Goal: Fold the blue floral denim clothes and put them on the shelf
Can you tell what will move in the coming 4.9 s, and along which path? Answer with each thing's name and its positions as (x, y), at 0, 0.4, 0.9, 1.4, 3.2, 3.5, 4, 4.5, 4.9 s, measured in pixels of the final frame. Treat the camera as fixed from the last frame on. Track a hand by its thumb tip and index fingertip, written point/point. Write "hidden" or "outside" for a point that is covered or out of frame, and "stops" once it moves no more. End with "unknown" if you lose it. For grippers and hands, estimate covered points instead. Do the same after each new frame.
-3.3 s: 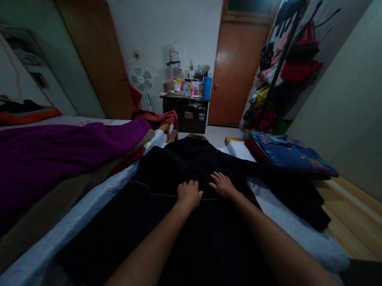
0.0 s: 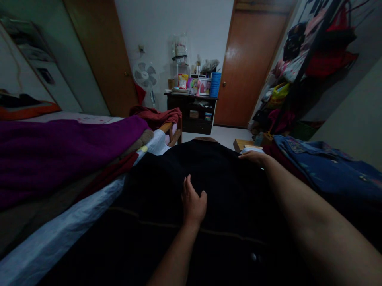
right hand: (237, 160)/(240, 157) (243, 158)/(243, 155) (228, 153)/(230, 150) (232, 156)/(232, 155) (247, 155)/(247, 154) (233, 156)/(234, 151) (229, 168)/(238, 164) (262, 170)/(266, 170) (261, 193)/(262, 199)

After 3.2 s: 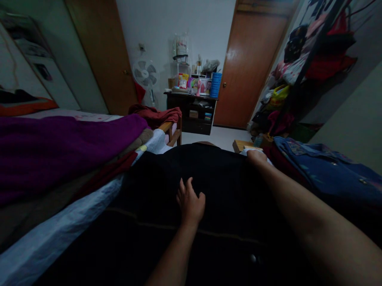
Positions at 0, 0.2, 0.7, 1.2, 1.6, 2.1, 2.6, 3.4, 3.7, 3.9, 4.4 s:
right hand: (247, 156)/(248, 155) (234, 156)/(235, 152) (229, 169)/(238, 165) (263, 172)/(267, 171) (262, 195)/(263, 201) (293, 206)/(289, 203) (311, 186)/(307, 186) (293, 163)/(291, 163) (247, 165)/(248, 159) (213, 171)/(218, 162) (211, 180)/(215, 170)

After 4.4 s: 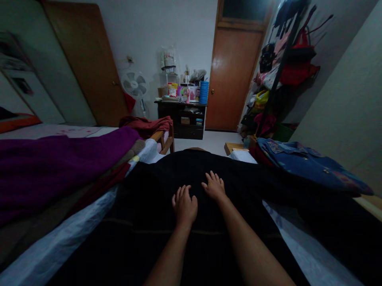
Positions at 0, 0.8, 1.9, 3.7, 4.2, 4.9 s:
black jacket with brown collar: (191, 225) (195, 225) (198, 221) (199, 223) (201, 228) (202, 228)
left hand: (191, 196)/(191, 187) (181, 189)/(170, 181) unknown
right hand: (202, 183)/(207, 174) (196, 192)/(195, 177) (192, 193)/(194, 181) (211, 178)/(209, 175) (221, 173)/(221, 173) (228, 176)/(230, 174)

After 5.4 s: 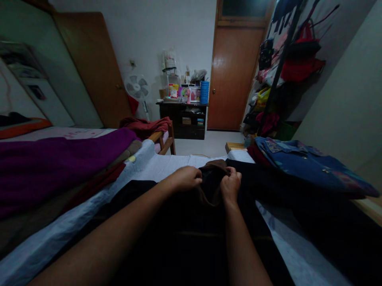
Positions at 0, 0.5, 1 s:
left hand: (199, 185)/(202, 184) (212, 176)/(213, 160) (209, 166)/(209, 167)

